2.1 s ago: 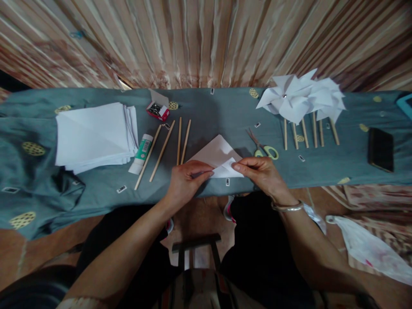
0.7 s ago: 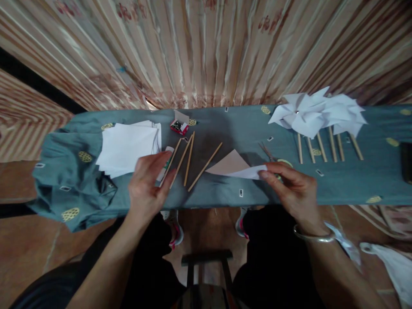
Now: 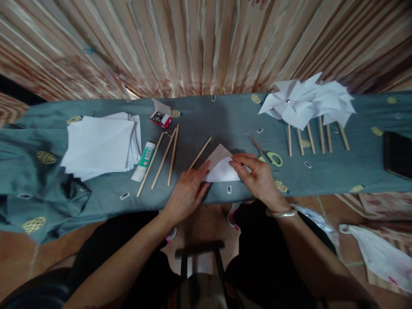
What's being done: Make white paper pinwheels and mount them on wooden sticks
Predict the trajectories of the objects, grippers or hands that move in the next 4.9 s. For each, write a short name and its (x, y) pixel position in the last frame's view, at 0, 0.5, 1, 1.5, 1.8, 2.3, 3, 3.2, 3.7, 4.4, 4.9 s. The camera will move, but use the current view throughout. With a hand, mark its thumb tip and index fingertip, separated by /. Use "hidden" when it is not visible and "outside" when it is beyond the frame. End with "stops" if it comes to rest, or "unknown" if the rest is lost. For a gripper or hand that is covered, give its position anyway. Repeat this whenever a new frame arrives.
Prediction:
white paper square with diagonal creases: (220, 167) (219, 160) (217, 160) (218, 159) (216, 159) (222, 164) (221, 165) (222, 167) (234, 177) (238, 180) (235, 185)
left hand: (209, 185)/(212, 164) (218, 190)/(225, 175) (222, 197)/(225, 175) (223, 197)/(224, 175) (224, 198)/(224, 175) (213, 201)/(213, 178) (200, 203)/(200, 183) (199, 202)/(201, 181) (219, 206)/(228, 187) (220, 205)/(231, 189) (220, 192)/(219, 164)
right hand: (233, 164)/(228, 164) (227, 153)/(224, 154) (225, 150)/(225, 152) (226, 149)/(224, 146) (220, 162)/(219, 145) (241, 169)/(248, 151) (239, 170)/(240, 153) (239, 169)/(239, 154) (252, 179)/(243, 166) (253, 180)/(246, 168) (244, 174)/(242, 176)

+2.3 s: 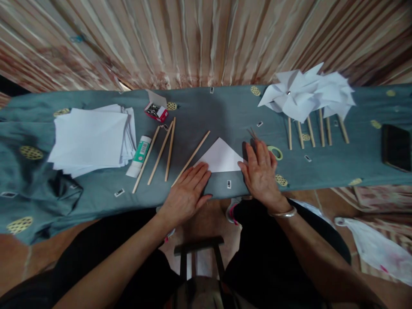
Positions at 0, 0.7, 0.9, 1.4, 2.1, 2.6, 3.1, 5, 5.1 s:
white paper square with diagonal creases: (220, 158) (220, 159) (220, 161) (233, 171) (237, 174) (234, 178) (227, 177) (229, 183) (226, 181)
left hand: (211, 196)/(211, 173) (198, 199)/(198, 178) (198, 197)/(199, 176) (218, 201)/(227, 181) (219, 200)/(230, 184) (219, 186)/(218, 157) (203, 155)/(205, 157) unknown
right hand: (240, 163)/(247, 144) (239, 163)/(239, 146) (238, 162)/(238, 148) (252, 173)/(242, 159) (252, 173)/(245, 162) (244, 167)/(242, 170) (231, 173)/(231, 173) (254, 182)/(237, 172) (250, 185)/(233, 175)

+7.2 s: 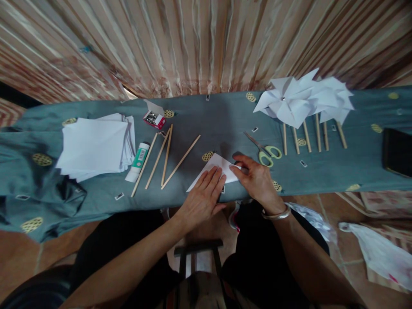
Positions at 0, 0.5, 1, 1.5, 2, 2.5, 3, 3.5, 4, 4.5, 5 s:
white paper square with diagonal creases: (218, 168) (219, 168) (220, 169) (220, 174) (219, 174) (229, 194) (235, 184) (218, 130) (201, 117) (173, 113) (156, 112)
green-handled scissors: (265, 151) (265, 151) (265, 151) (265, 151) (265, 151) (265, 151) (264, 151) (258, 154) (243, 160) (237, 157) (220, 179)
left hand: (227, 207)/(227, 178) (226, 207)/(226, 178) (222, 204)/(225, 178) (196, 208)/(199, 185) (189, 206)/(188, 180) (204, 205)/(198, 168) (212, 181)/(209, 178) (206, 145)/(203, 143) (185, 131)/(182, 129) (154, 128)/(152, 126) (142, 134)/(144, 135)
right hand: (232, 166)/(233, 158) (232, 166)/(233, 158) (229, 178)/(236, 158) (254, 177)/(260, 159) (238, 180)/(239, 169) (244, 175)/(242, 175) (265, 158)/(265, 145) (261, 161)/(262, 152) (248, 168)/(245, 159) (241, 165)/(236, 158) (224, 203)/(204, 179)

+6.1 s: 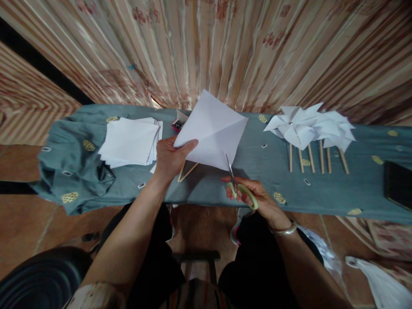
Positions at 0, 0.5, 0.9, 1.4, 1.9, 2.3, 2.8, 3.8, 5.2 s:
white paper square with diagonal creases: (211, 130) (211, 133) (211, 134) (211, 134) (210, 133) (209, 133) (209, 134) (214, 138) (220, 143)
left hand: (198, 141)/(195, 140) (199, 143)/(195, 142) (198, 143)/(195, 141) (198, 142)/(195, 141) (197, 143)/(194, 141) (197, 142)/(193, 141) (196, 142)/(193, 140) (201, 146)/(198, 142) (208, 150)/(205, 145)
right hand: (238, 196)/(222, 181) (236, 196)/(221, 182) (237, 198)/(222, 183) (235, 199)/(221, 184) (232, 197)/(221, 184) (230, 197)/(222, 183) (229, 194)/(222, 184) (229, 194)/(222, 183) (233, 193)/(226, 187)

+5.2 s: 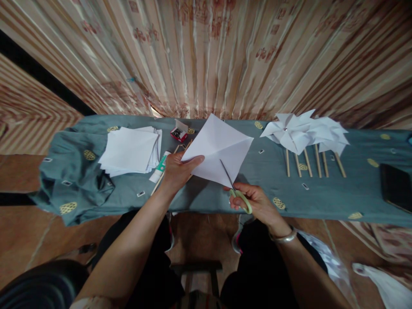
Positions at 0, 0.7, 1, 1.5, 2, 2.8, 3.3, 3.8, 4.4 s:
white paper square with diagonal creases: (218, 150) (217, 152) (218, 152) (218, 153) (213, 151) (233, 185) (234, 164) (218, 154) (202, 135)
green-handled scissors: (234, 189) (233, 188) (233, 188) (233, 189) (260, 175) (272, 174) (279, 171) (253, 169) (232, 192)
left hand: (206, 158)/(203, 153) (206, 159)/(203, 156) (206, 160)/(203, 156) (207, 160)/(204, 155) (203, 159)/(199, 154) (218, 182)/(212, 183) (204, 154)/(211, 160) (230, 169)/(225, 163) (212, 149)/(205, 139)
right hand: (231, 200)/(225, 193) (229, 199)/(224, 194) (229, 199)/(224, 194) (228, 200)/(224, 195) (253, 184)/(250, 178) (260, 187)/(258, 174) (261, 178)/(265, 168) (236, 174)/(242, 164) (226, 202)/(222, 196)

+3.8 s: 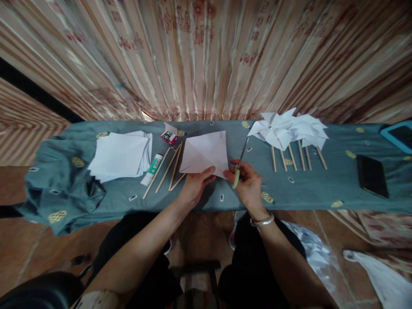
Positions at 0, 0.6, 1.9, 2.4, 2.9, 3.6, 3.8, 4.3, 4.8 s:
white paper square with diagonal creases: (205, 154) (189, 137) (197, 142) (197, 142) (196, 142) (201, 144) (200, 144) (201, 146) (205, 148)
green-handled scissors: (239, 167) (220, 190) stops
left hand: (217, 168)/(213, 162) (198, 150)/(193, 141) (202, 157)/(199, 151) (202, 157)/(198, 151) (201, 158)/(198, 152) (204, 161)/(198, 152) (203, 161)/(198, 152) (205, 162)/(201, 155) (207, 164)/(203, 158)
right hand: (224, 173)/(229, 163) (214, 200)/(212, 195) (217, 196)/(212, 194) (217, 198)/(213, 194) (215, 199)/(213, 194) stops

